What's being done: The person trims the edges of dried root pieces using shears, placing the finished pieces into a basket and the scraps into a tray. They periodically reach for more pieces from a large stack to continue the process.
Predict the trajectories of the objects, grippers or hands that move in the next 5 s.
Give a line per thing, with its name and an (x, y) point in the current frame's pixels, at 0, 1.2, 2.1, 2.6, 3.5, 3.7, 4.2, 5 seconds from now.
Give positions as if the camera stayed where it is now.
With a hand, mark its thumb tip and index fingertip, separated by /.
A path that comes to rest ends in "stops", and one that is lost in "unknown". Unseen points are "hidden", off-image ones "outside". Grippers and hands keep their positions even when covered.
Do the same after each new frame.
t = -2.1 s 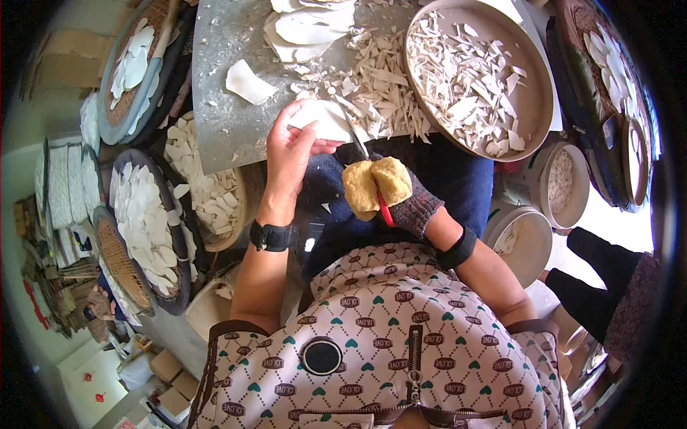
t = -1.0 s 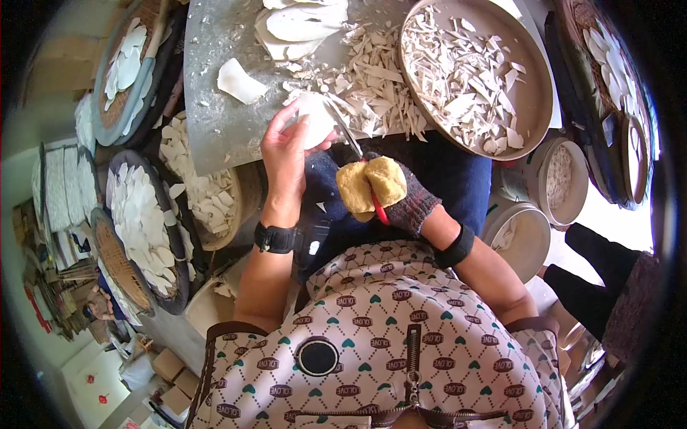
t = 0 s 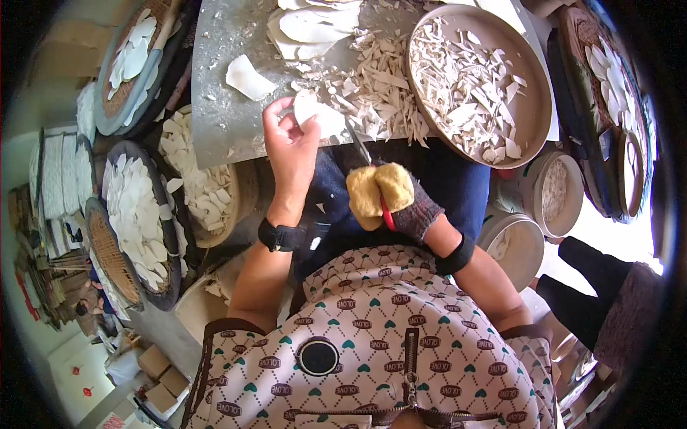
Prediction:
red shears with yellow padded handles: (372, 175) (381, 186) (388, 197) (391, 202) (352, 198) (344, 187) (344, 162) (329, 233)
long curved white root strip: (249, 79) (249, 79) (249, 79) (249, 79) (237, 116) (258, 127) (304, 122) hidden
left hand: (314, 117)/(296, 100) (328, 116)/(328, 100) (566, 279)/(593, 264) (303, 114)/(305, 110) (216, 123)/(216, 119) (244, 140)/(225, 126) (294, 129)/(280, 111) (262, 146)/(262, 134)
right hand: (362, 202)/(358, 188) (370, 219)/(371, 201) (415, 233)/(410, 213) (385, 223)/(383, 215) (350, 222)/(342, 214) (351, 191)/(337, 190) (333, 193)/(328, 182) (334, 244)/(319, 224)

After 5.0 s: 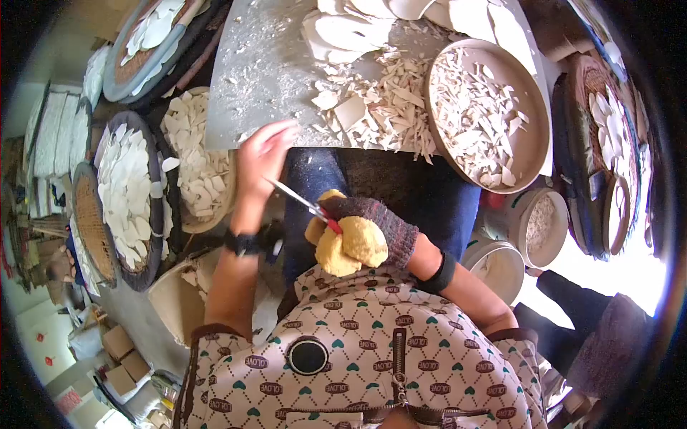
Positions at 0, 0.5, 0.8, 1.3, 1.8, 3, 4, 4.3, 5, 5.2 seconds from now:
red shears with yellow padded handles: (335, 227) (387, 183) (380, 174) (377, 180) (380, 181) (384, 194) (390, 196) (399, 188) (421, 157) (394, 161)
small squarish root offcut: (350, 112) (347, 105) (352, 125) (346, 133) (347, 139) hidden hidden hidden hidden hidden
broad curled white root slice: outside outside outside outside outside outside outside outside (360, 72) (345, 105)
left hand: (284, 134)/(285, 123) (344, 110)/(335, 102) (353, 129)/(348, 111) (347, 133)/(350, 119) (342, 136)/(345, 126) (342, 63)/(340, 50) (408, 60)/(412, 42) (418, 7)/(408, 5) (363, 76)/(352, 51) (349, 122)/(314, 84)
right hand: (339, 239)/(327, 217) (385, 188)/(376, 185) (363, 196)/(365, 179) (367, 196)/(361, 193) (367, 202)/(361, 196) (386, 198)/(379, 191) (385, 220)/(381, 198) (399, 200)/(391, 187) (427, 173)/(405, 165) (380, 184)/(370, 170)

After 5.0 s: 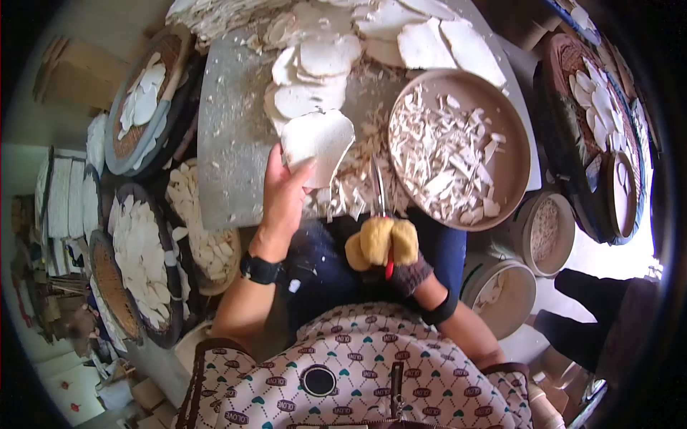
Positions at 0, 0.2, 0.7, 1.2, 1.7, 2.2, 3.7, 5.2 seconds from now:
red shears with yellow padded handles: (383, 223) (364, 226) (361, 237) (363, 240) (366, 243) (358, 244) (359, 246) (359, 261)
broad curled white root slice: (318, 146) (307, 186) (312, 206) (313, 208) (315, 207) (310, 201) (307, 210) (279, 204)
left hand: (313, 161)/(301, 134) (308, 207)/(272, 176) (309, 222)/(282, 193) (306, 221)/(292, 188) (303, 221)/(290, 188) (295, 211)/(283, 189) (296, 214)/(282, 191) (276, 212)/(278, 214)
right hand: (392, 237)/(369, 234) (353, 251)/(343, 237) (347, 259)/(343, 246) (351, 264)/(343, 250) (364, 251)/(351, 245) (349, 269)/(343, 251) (353, 265)/(342, 256) (378, 265)/(357, 261)

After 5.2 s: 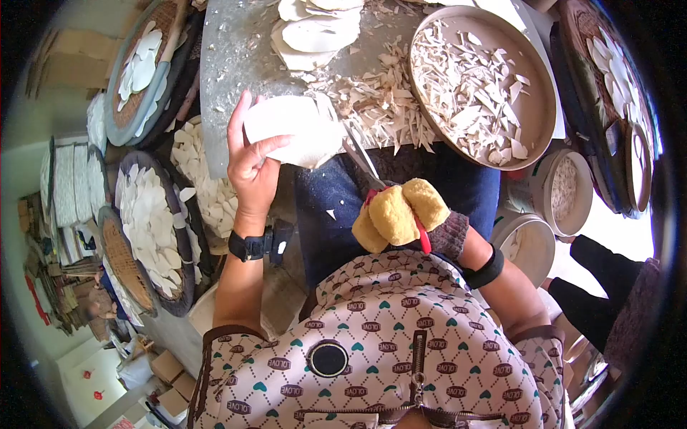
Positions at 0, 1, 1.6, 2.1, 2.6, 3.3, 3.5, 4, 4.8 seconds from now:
red shears with yellow padded handles: (386, 195) (386, 166) (380, 177) (377, 190) (383, 195) (394, 198) (397, 194) (385, 205) (373, 213)
broad curled white root slice: (293, 131) (333, 135) (315, 138) (294, 140) hidden hidden hidden hidden hidden
oval white root slice: (319, 34) (319, 34) (319, 34) (319, 34) (319, 34) (319, 34) (319, 34) (294, 89) (205, 175)
left hand: (289, 140)/(292, 139) (317, 154)/(317, 141) (305, 149)/(290, 126) (280, 150)/(266, 135) (150, 243)/(148, 234) (322, 8)/outside outside (281, 116)/(279, 97) (191, 204)/(198, 199)
right hand: (409, 199)/(384, 195) (381, 184)/(367, 175) (375, 196)/(364, 187) (390, 185)/(379, 206) (388, 206)/(378, 203) (398, 205)/(388, 205) (399, 199)/(390, 204) (385, 215)/(378, 215) (375, 229)/(367, 220)

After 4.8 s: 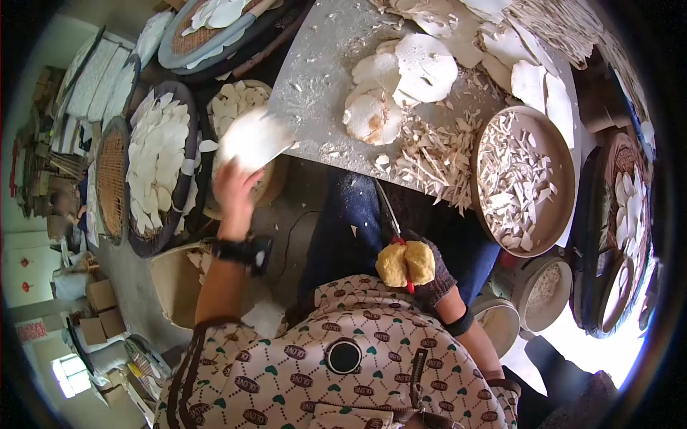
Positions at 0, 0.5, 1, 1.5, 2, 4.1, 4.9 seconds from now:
red shears with yellow padded handles: (400, 245) (398, 244) (401, 246) (400, 247) (402, 246) (398, 247) (423, 247)
brown-stained root slice: (372, 116) (372, 116) (373, 116) (375, 116) (331, 111) (196, 269) hidden
left hand: (235, 159)/(243, 158) (346, 135)/(334, 112) (340, 122)/(339, 111) (389, 139)/(364, 91) (309, 117)/(314, 105) (202, 226)/(193, 217) (430, 53)/(425, 44)
right hand: (397, 259)/(393, 248) (392, 270)/(392, 248) (393, 267)/(395, 248) (391, 267)/(393, 248) (394, 265)/(395, 250) (391, 271)/(391, 258) (418, 263)/(416, 249)

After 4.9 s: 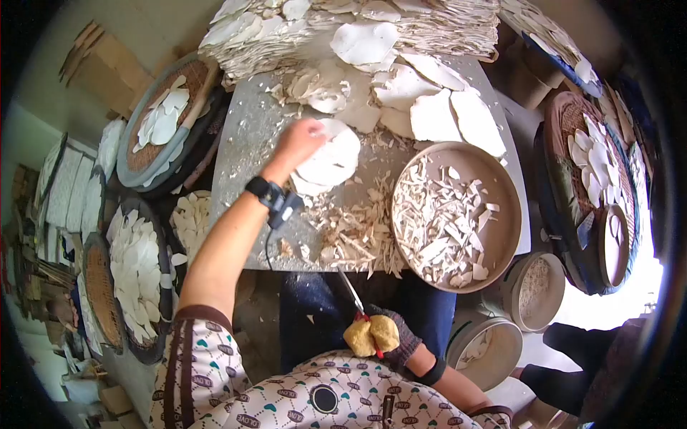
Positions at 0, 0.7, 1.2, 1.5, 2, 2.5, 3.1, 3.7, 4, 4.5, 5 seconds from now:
red shears with yellow padded handles: (365, 320) (359, 303) (344, 324) (345, 331) (358, 334) (361, 322) (359, 311) (357, 305) (352, 293) (354, 284) (361, 303)
small rough brownish root piece: (304, 86) (280, 85) (183, 311) hidden hidden hidden hidden hidden hidden hidden hidden
large round cracked root slice: (328, 153) (328, 153) (328, 153) (328, 153) (328, 149) (289, 192) (321, 233) (331, 233) (333, 231) (331, 220) (309, 213)
left hand: (324, 138)/(319, 130) (283, 93)/(280, 86) (198, 316)/(197, 312) (197, 294)/(197, 282) (335, 183)/(338, 167) (244, 203)/(244, 193) (287, 260)/(282, 238) (318, 257)/(291, 224) (315, 251)/(296, 215) (314, 238)/(300, 203) (308, 223)/(312, 229)
right hand: (364, 334)/(359, 323) (357, 320)/(355, 307) (347, 332)/(342, 326) (344, 347)/(337, 339) (369, 322)/(354, 330) (369, 318)/(359, 317) (372, 309)/(358, 307) (354, 318)/(345, 310) (345, 313)/(339, 299) (352, 303)/(344, 289) (370, 303)/(357, 301)

